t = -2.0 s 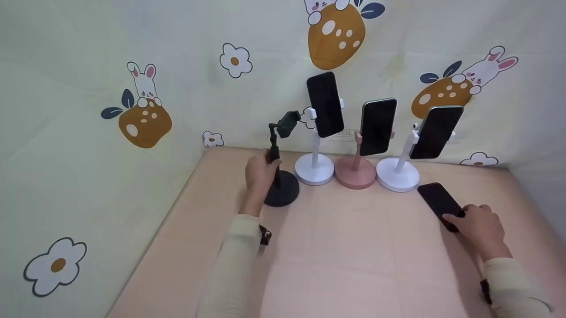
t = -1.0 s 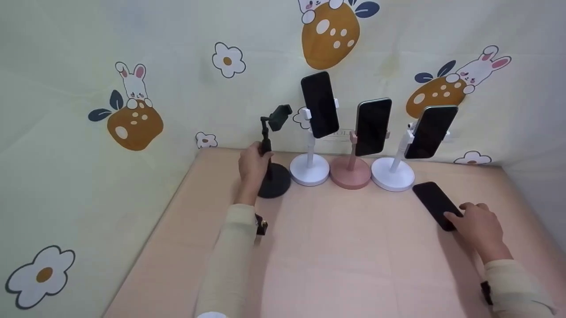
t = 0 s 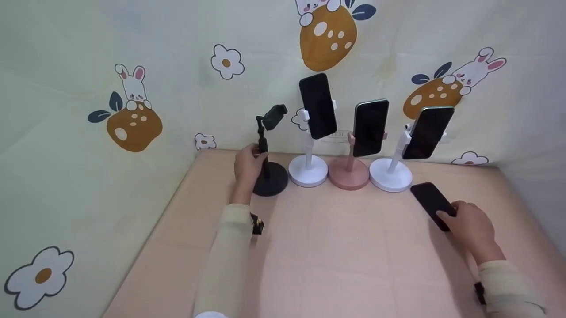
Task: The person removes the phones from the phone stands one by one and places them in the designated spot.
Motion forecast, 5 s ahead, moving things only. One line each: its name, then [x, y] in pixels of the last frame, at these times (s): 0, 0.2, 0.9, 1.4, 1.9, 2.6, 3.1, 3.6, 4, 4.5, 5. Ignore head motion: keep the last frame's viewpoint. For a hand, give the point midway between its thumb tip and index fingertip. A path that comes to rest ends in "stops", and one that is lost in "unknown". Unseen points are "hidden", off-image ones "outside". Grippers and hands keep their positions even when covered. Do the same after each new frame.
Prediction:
left hand: [262, 152] [260, 161] [274, 181] [290, 176] [298, 161] [303, 149] [308, 144] [307, 141] [306, 140] [307, 143] [305, 148]
right hand: [442, 212] [440, 211] [433, 210] [426, 208] [424, 209] stops

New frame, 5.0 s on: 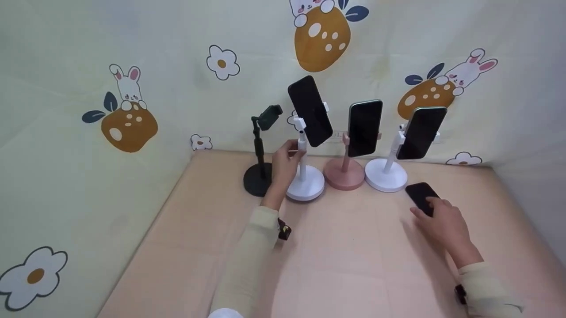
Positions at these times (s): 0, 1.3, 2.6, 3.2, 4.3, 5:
white phone stand: [302, 159] [301, 173] stops
black smartphone: [310, 111] [312, 126] stops
left hand: [300, 148] [299, 162] [294, 155] [295, 150] [302, 146] [306, 142]
right hand: [416, 205] [398, 195] [370, 177] [358, 172] [335, 161] [322, 151]

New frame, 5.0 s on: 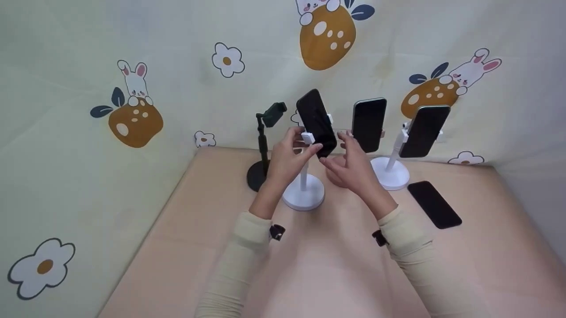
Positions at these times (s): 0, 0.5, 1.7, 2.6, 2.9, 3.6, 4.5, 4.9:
right hand: [326, 148] [320, 143] stops

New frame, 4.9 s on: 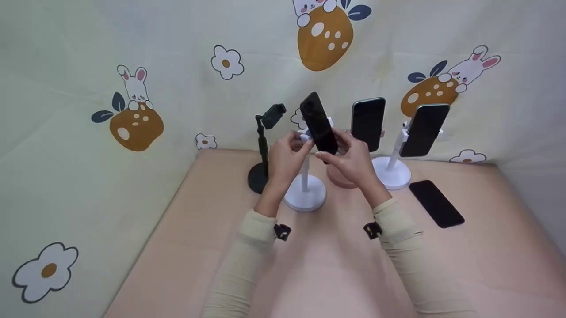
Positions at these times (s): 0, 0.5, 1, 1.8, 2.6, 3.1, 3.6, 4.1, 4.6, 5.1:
black smartphone: [319, 125] [320, 126] [322, 127] [329, 130] [336, 134] [342, 138] [346, 142] [351, 146] [357, 150] [364, 154]
left hand: [306, 142] [306, 143] [307, 142] [305, 146] [301, 150] [300, 152] [299, 154] [298, 156] stops
right hand: [319, 143] [319, 145] [321, 147] [329, 149] [336, 151] [342, 158] [346, 161] [351, 164] [356, 167] [363, 170]

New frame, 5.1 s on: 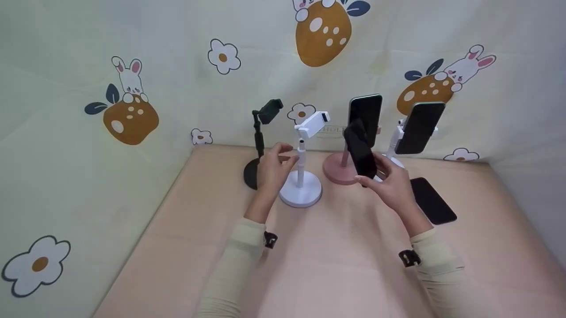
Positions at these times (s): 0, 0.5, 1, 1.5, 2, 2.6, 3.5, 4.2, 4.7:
black smartphone: [360, 151] [368, 154] [372, 156] [380, 157] [392, 160] [403, 166] [424, 171] [435, 176] [444, 179]
left hand: [291, 154] [295, 152] [299, 155] [300, 154] [300, 153] [301, 148] [299, 156] [293, 163] [291, 166]
right hand: [359, 167] [366, 168] [370, 171] [378, 173] [390, 177] [403, 182] [423, 188] [434, 192] [444, 194]

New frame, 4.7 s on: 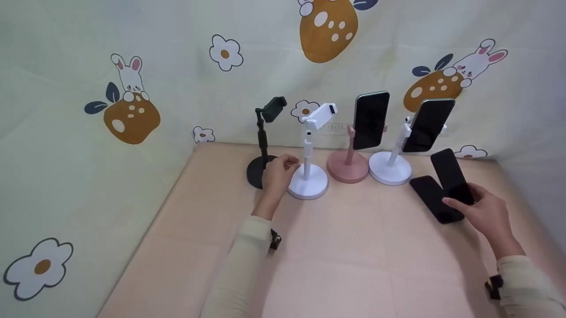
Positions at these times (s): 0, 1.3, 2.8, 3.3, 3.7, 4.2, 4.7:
black smartphone: [452, 178] [459, 188] [460, 196] stops
left hand: [295, 165] [294, 169] [290, 173] stops
right hand: [452, 193] [465, 205] [470, 214] [471, 213] [471, 214] [470, 210] [462, 205]

